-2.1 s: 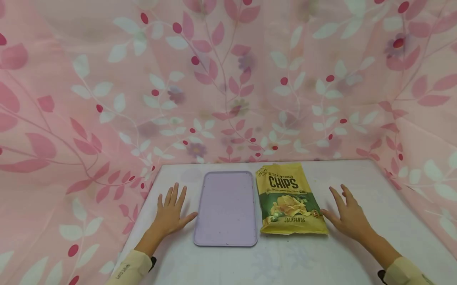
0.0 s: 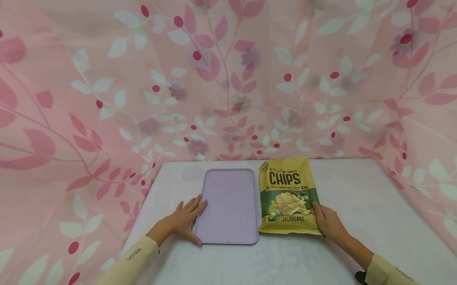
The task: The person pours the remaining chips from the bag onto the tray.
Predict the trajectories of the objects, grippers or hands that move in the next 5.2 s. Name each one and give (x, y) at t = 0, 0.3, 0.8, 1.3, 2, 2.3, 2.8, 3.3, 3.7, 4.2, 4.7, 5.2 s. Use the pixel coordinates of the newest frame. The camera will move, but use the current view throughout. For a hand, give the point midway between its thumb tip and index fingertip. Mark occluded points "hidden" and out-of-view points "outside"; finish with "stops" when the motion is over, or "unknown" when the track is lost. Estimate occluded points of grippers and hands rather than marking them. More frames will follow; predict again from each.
yellow and green chips bag: (288, 196) (290, 198) (288, 197) (284, 190) (275, 184) (270, 190) (264, 192) (265, 189) (267, 187) (267, 194) stops
right hand: (315, 212) (314, 205) (312, 208) (313, 204) (306, 196) (295, 188) (284, 184) (286, 181) (287, 180) (286, 186) stops

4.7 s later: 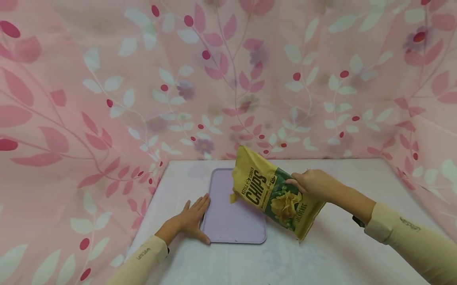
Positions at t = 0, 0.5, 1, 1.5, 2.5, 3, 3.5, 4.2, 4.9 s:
yellow and green chips bag: (276, 193) (276, 195) (277, 191) (279, 196) (279, 190) (281, 198) stops
right hand: (294, 186) (295, 187) (296, 186) (297, 190) (300, 187) (300, 190) (302, 191) stops

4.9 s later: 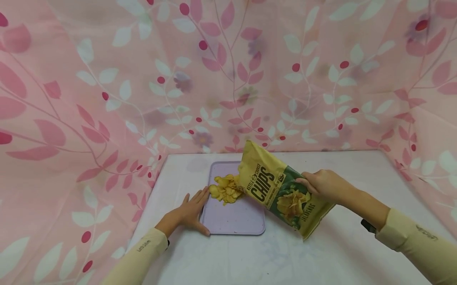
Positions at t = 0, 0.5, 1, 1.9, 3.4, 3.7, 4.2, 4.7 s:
yellow and green chips bag: (283, 191) (285, 190) (280, 177) (282, 184) (298, 177) stops
right hand: (303, 186) (307, 187) (317, 186) (314, 190) (333, 189) stops

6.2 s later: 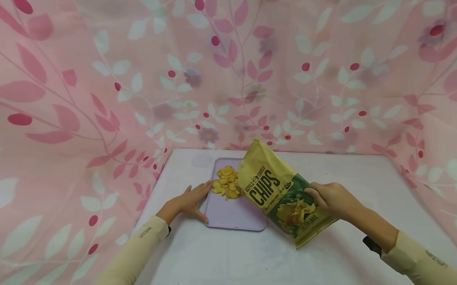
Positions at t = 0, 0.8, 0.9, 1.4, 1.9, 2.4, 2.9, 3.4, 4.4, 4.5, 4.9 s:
yellow and green chips bag: (282, 195) (280, 195) (280, 192) (282, 190) (283, 183) (285, 187) (286, 190) (286, 190) (287, 191) (287, 185) (286, 194)
right hand: (311, 197) (307, 197) (308, 193) (308, 187) (312, 183) (311, 185) (311, 189) (310, 188) (312, 189) (314, 187) (309, 194)

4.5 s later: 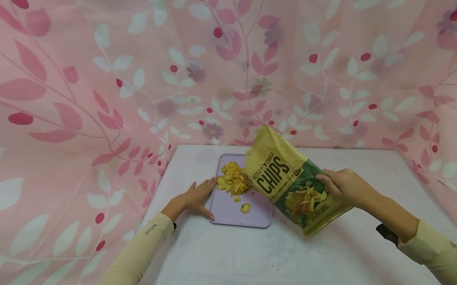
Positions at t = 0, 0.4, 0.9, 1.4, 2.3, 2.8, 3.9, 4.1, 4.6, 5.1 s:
yellow and green chips bag: (292, 182) (291, 192) (292, 192) (292, 189) (293, 183) (294, 191) (293, 181) (293, 187) (292, 185) (294, 176)
right hand: (320, 184) (315, 192) (316, 190) (317, 189) (324, 185) (318, 191) (323, 186) (320, 190) (324, 191) (331, 188)

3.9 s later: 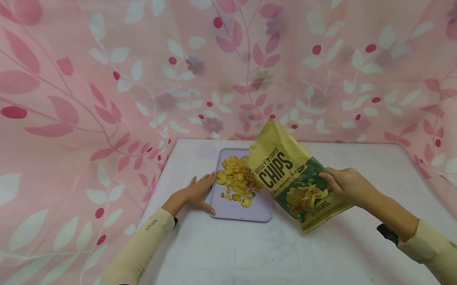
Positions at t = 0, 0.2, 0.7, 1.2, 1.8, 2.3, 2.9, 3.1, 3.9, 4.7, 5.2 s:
right hand: (325, 183) (322, 186) (326, 187) (333, 184) (334, 185) (328, 188) (328, 190) (330, 190) (327, 192) (330, 201) (334, 202)

